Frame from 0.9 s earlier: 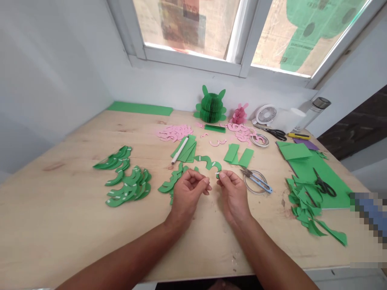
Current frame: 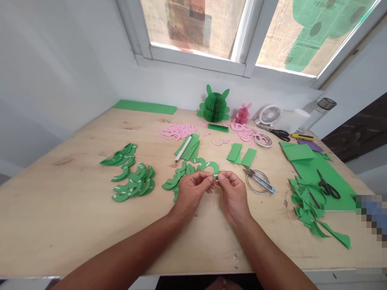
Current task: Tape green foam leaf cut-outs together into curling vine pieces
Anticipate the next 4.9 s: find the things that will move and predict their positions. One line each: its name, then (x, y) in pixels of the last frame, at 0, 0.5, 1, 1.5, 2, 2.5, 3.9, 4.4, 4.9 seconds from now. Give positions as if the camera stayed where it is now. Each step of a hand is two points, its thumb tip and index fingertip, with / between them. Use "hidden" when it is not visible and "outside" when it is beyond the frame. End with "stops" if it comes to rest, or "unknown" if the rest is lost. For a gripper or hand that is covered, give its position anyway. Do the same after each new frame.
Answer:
wavy green cut-out with tape: (207, 165) (210, 164) (212, 163) (219, 160) stops

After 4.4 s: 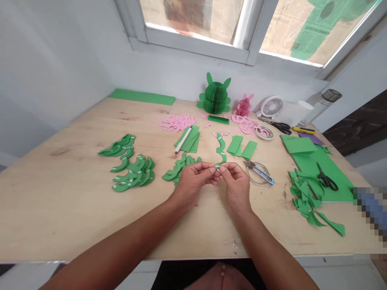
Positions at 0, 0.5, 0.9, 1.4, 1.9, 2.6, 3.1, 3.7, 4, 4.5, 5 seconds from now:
left hand: (219, 169)/(218, 170) (217, 169)/(217, 169) (217, 168)/(216, 170) (216, 169)/(215, 170) (215, 168)/(214, 170) (217, 171)/(216, 173) (219, 169)/(213, 173) (220, 172)/(214, 175) (221, 172)/(216, 176) (214, 167)/(213, 165) (222, 188)/(229, 184)
right hand: (221, 167)/(222, 169) (221, 167)/(222, 169) (220, 168)/(220, 169) (219, 169)/(218, 170) (222, 167)/(221, 168) (219, 168)/(219, 172) (218, 167)/(218, 174) (221, 166)/(219, 172) (221, 166)/(220, 172) (228, 162)/(226, 168) (223, 161)/(224, 168)

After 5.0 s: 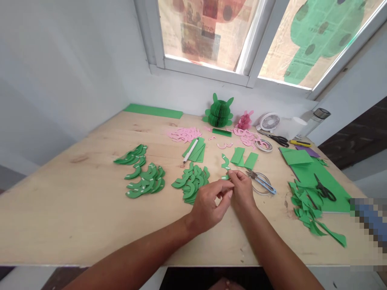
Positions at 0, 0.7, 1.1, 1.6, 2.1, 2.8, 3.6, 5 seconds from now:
wavy green cut-out with tape: (226, 166) (217, 163) stops
left hand: (229, 193)/(235, 190) (228, 195)/(235, 194) (228, 190)/(232, 191) (222, 178)/(222, 184) (219, 177)/(220, 179) (214, 175)/(215, 176) (190, 171)/(189, 166) (191, 176)/(193, 167)
right hand: (229, 170)/(229, 177) (229, 169)/(227, 172) (228, 174)/(225, 175) (227, 176)/(222, 176) (226, 179)/(221, 178) stops

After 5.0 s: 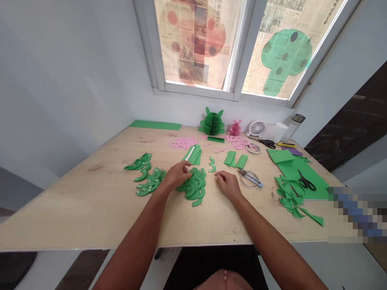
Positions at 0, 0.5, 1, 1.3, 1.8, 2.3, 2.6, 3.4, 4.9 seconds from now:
wavy green cut-out with tape: hidden hidden hidden hidden hidden (199, 163) (211, 171) (213, 172) (222, 166)
plain wavy green cut-out: hidden hidden hidden hidden hidden (197, 166) (208, 174) (210, 175) (214, 180)
left hand: (189, 175)/(191, 168) (190, 170)/(188, 163) (191, 167)/(189, 159) (192, 174)/(191, 166) (184, 178)/(190, 168) (190, 168)/(193, 162) (205, 174)/(209, 170) (202, 173)/(204, 170) (210, 181)/(210, 183)
right hand: (219, 178)/(214, 177) (218, 178)/(214, 178) (218, 177)/(214, 178) (218, 177)/(214, 178) (218, 177)/(214, 178) (219, 173)/(216, 172) (216, 173)/(213, 171) (217, 175)/(214, 173) (229, 167)/(226, 166)

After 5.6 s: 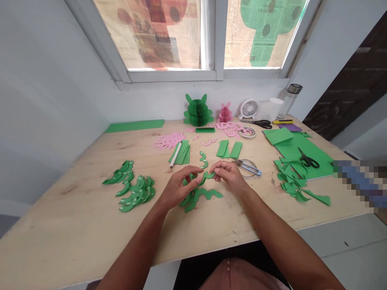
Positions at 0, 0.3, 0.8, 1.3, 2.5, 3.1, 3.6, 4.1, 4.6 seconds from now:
wavy green cut-out with tape: (207, 176) (208, 177) (210, 179) stops
blue-handled thread snips: (249, 168) (249, 168) (249, 168) (249, 168) (249, 168) (245, 164) (244, 166) (262, 156) (266, 152)
left hand: (201, 178)/(205, 173) (204, 183)/(207, 172) (207, 185)/(211, 179) (211, 195)/(215, 197) (206, 182)/(209, 182) (236, 187)/(239, 189) (243, 184)/(249, 180) (242, 180)/(244, 184) (245, 174)/(241, 176)
right hand: (214, 170)/(210, 173) (214, 170)/(210, 172) (214, 169)/(210, 167) (214, 172)/(209, 168) (219, 167)/(215, 165) (245, 166)/(244, 163) (244, 168)/(243, 164) (261, 151)/(259, 152) (262, 151)/(258, 153)

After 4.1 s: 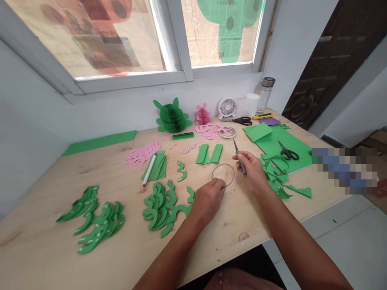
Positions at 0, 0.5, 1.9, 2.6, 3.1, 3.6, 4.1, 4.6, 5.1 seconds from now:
thin white tape roll: (223, 175) (223, 171) (213, 168) (210, 172) (209, 171) stops
blue-handled thread snips: (240, 160) (242, 155) (226, 165) (218, 167) stops
left hand: (222, 189)/(225, 192) (221, 184)/(218, 186) (220, 182)/(217, 170) (213, 177)/(212, 171) (210, 177)/(210, 166) (207, 176)/(207, 166) stops
right hand: (237, 154)/(237, 154) (238, 155)/(235, 156) (217, 176)/(219, 178) (220, 169)/(216, 176) (219, 169)/(215, 173) (218, 170)/(218, 172) (218, 171)/(216, 173) (220, 170)/(217, 176) (219, 170)/(219, 177)

